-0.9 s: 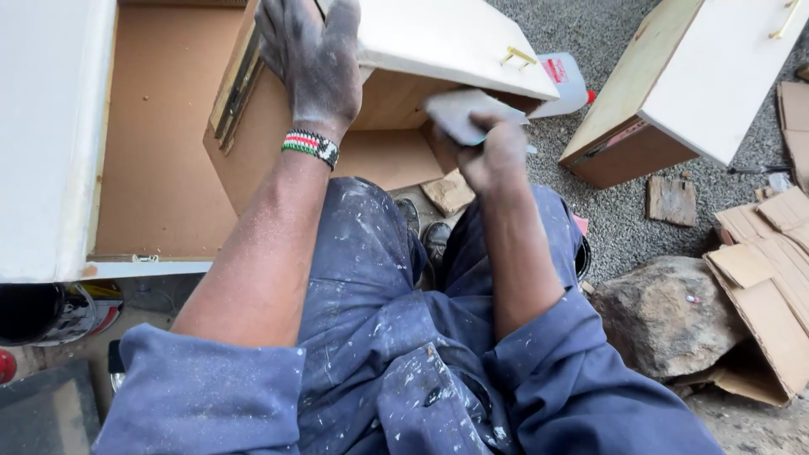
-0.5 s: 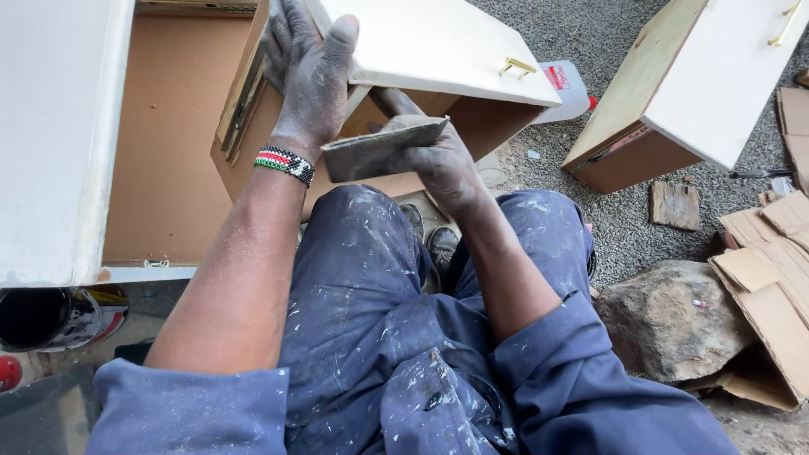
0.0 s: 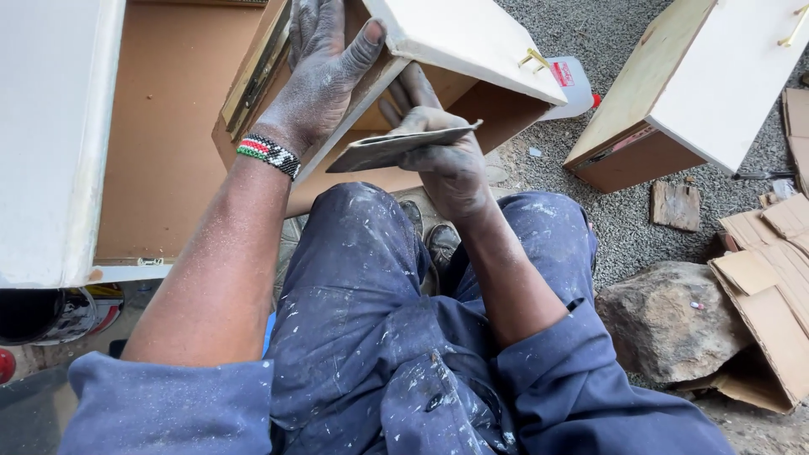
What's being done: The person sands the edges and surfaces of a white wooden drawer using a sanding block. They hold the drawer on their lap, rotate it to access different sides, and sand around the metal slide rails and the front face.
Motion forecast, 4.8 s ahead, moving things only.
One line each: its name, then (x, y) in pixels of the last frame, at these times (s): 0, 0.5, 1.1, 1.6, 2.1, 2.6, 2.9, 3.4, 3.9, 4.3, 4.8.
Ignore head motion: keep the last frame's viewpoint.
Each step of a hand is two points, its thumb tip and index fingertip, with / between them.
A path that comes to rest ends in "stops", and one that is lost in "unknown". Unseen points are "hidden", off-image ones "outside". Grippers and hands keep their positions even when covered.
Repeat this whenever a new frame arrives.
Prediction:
flat gray sanding block: (399, 148) (361, 174) (359, 164) (370, 153) (409, 141) (410, 124) (411, 112) (406, 119) (400, 126) (403, 116) (399, 121)
left hand: (379, 33)/outside (370, 43)/outside (387, 48)/outside (391, 48)/outside (391, 48)/outside (386, 25)/outside (378, 28)/outside (390, 29)/outside (387, 32)/(338, 6) (386, 28)/outside (367, 34)/outside
right hand: (404, 166)/(394, 148) (362, 187)/(364, 178) (361, 175)/(363, 164) (379, 172)/(378, 158) (417, 160)/(417, 141) (355, 153)/(349, 95) (425, 102)/(432, 57) (360, 120)/(343, 110) (443, 64)/(390, 41) (444, 58)/(389, 40) (382, 142)/(381, 103)

